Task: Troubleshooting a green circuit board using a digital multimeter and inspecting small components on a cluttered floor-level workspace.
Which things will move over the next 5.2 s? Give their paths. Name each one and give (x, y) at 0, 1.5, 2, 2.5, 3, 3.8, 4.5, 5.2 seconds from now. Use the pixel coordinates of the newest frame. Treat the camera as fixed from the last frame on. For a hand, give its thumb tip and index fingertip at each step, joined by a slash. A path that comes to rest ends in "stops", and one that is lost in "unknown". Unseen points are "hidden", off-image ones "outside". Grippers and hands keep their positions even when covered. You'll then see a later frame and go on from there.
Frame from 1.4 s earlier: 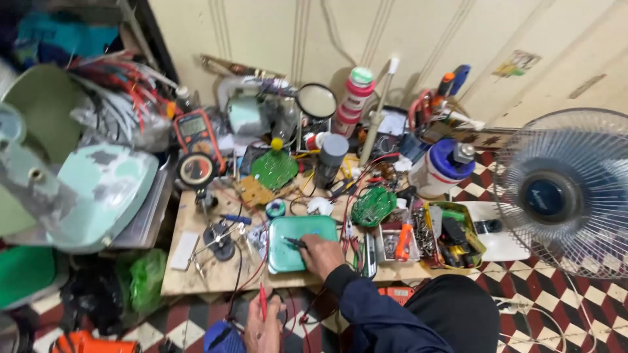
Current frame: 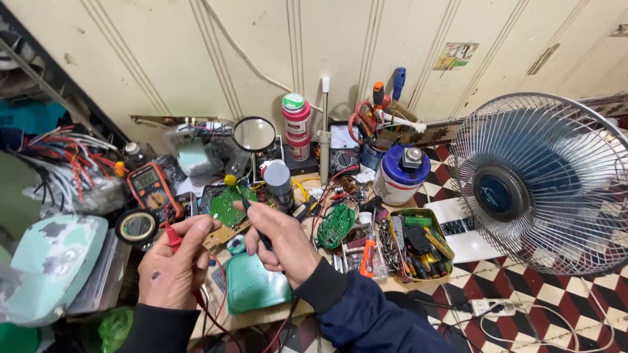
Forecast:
red test probe: (174, 239) (192, 217) (191, 223) (191, 229) stops
black test probe: (257, 224) (248, 241) (258, 229) (259, 234) hidden hidden hidden hidden
tiny pale blue electronic component: hidden (221, 214) (215, 211) (209, 208) (216, 211) stops
left hand: (198, 225)/(204, 220) (209, 206)/(213, 201) (192, 214)/(206, 215) (207, 217)/(210, 208) (205, 219)/(208, 213) (208, 223)/(214, 218) stops
right hand: (256, 211)/(236, 204) (227, 216)/(220, 204) (240, 214)/(236, 204) (240, 217)/(235, 209) (233, 225)/(230, 211) (231, 224)/(223, 217) stops

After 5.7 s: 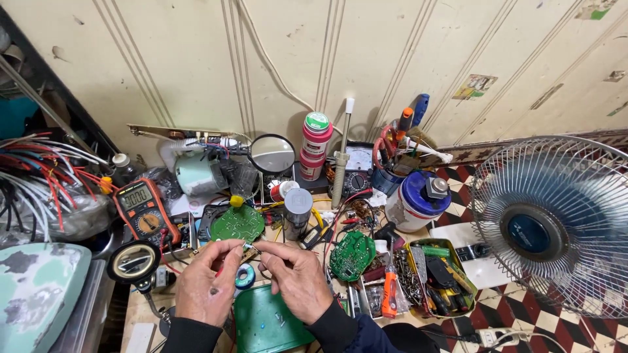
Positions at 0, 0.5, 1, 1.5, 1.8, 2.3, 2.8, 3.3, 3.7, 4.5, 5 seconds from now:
red test probe: (217, 265) (217, 265) (218, 266) (217, 265) (228, 280) (247, 306) (241, 318) hidden hidden hidden (227, 293)
black test probe: hidden hidden hidden hidden hidden (287, 274) (250, 240) stops
tiny pale blue electronic component: (247, 246) (247, 245) (247, 246) (249, 245) (238, 242) (277, 266) (273, 282) (254, 281) (265, 281) (260, 276) (255, 257)
beige rod with white cap: (341, 157) (341, 157) (341, 157) (341, 157) (341, 157) (341, 157) (341, 157) (346, 161) (313, 172) (321, 213) (321, 213)
left hand: (237, 255)/(242, 250) (236, 255)/(241, 251) (236, 256)/(241, 252) (237, 255)/(242, 251) (230, 252)/(233, 247) (264, 272)/(275, 265) (258, 287)/(271, 284) (241, 288)/(255, 281) (252, 286)/(266, 282) (245, 282)/(261, 278) (245, 262)/(255, 261)
right hand: (268, 259)/(254, 249) (266, 258)/(253, 249) (267, 260)/(254, 250) (267, 260)/(254, 249) (271, 262)/(260, 250) (308, 246)/(296, 242) (321, 203)/(315, 208) (338, 166)/(353, 164) (310, 182)/(317, 171) (342, 184)/(386, 168) (334, 191)/(377, 163)

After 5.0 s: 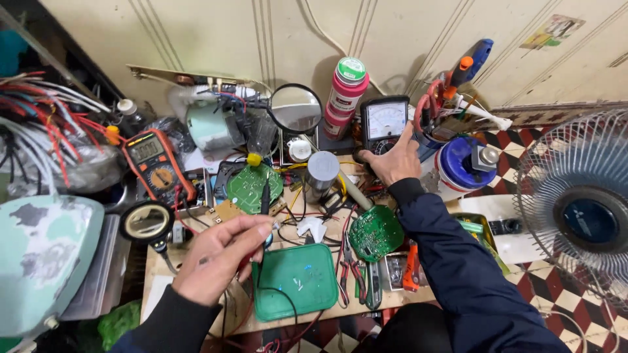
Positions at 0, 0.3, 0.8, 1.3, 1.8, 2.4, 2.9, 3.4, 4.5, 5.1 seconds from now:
red test probe: (245, 261) (242, 263) (241, 261) (247, 266) hidden hidden (220, 279) hidden hidden (249, 268)
black test probe: (265, 197) (265, 197) (265, 197) (265, 197) (265, 197) (265, 197) (265, 197) (265, 197) (306, 262) (296, 266)
tiny pale blue electronic component: (276, 225) (272, 224) (272, 224) (278, 229) (283, 235) (291, 250) (252, 238) (272, 233) (296, 275) (280, 249)
black analog multimeter: (385, 130) (385, 161) (394, 172) (355, 201) (349, 208) (354, 188) (361, 194) (353, 215) (353, 224) (353, 224)
left hand: (265, 230)/(275, 228) (259, 232)/(269, 225) (261, 235)/(267, 225) (268, 236)/(272, 226) (275, 243)/(278, 233) (283, 255)/(287, 243) (239, 248)/(243, 237) (261, 242)/(266, 233) (290, 282)/(293, 271) (270, 257)/(274, 249)
right hand: (361, 153)/(413, 123) (359, 171)/(413, 160) (365, 179)/(422, 175) (324, 214)/(382, 202) (321, 226)/(370, 210) (374, 173)/(374, 173) (373, 186)/(384, 185) (364, 202)/(376, 194) (321, 239)/(304, 232) (297, 267)/(292, 245)

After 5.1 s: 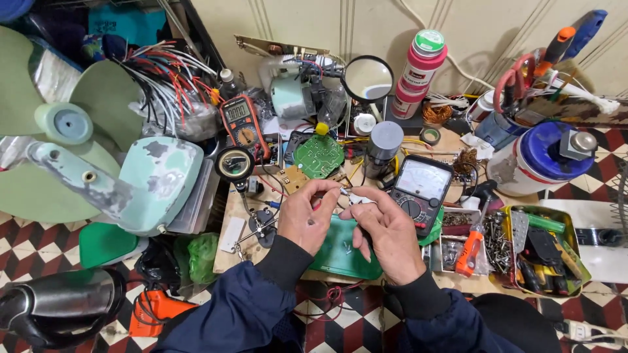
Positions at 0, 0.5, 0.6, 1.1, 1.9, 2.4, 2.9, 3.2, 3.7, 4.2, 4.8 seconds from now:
tiny pale blue electronic component: (344, 191) (342, 196) (341, 197) (340, 196) (344, 197) (345, 199) (338, 204) stops
left hand: (335, 196)/(339, 192) (332, 198)/(336, 194) (329, 199)/(334, 193) (329, 203)/(331, 199) (330, 202)/(330, 198) (332, 205)/(334, 205) (328, 210)/(330, 207) (328, 210)/(329, 208) (331, 206)/(332, 207) stops
right hand: (358, 208)/(355, 191) (359, 206)/(351, 195) (358, 207)/(350, 196) (355, 214)/(344, 201) (361, 209)/(351, 198) (363, 212)/(351, 203) (354, 218)/(344, 211) stops

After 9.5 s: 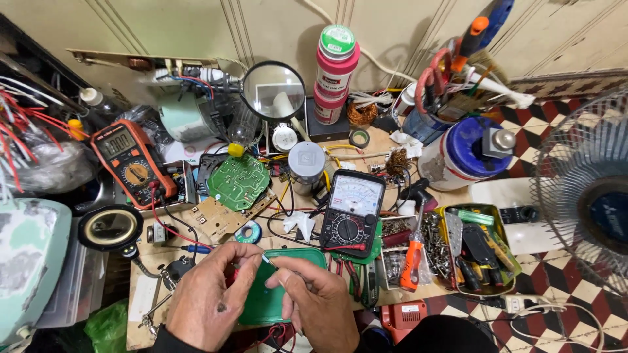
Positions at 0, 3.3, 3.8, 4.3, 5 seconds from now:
red test probe: (234, 277) hidden outside outside (311, 347)

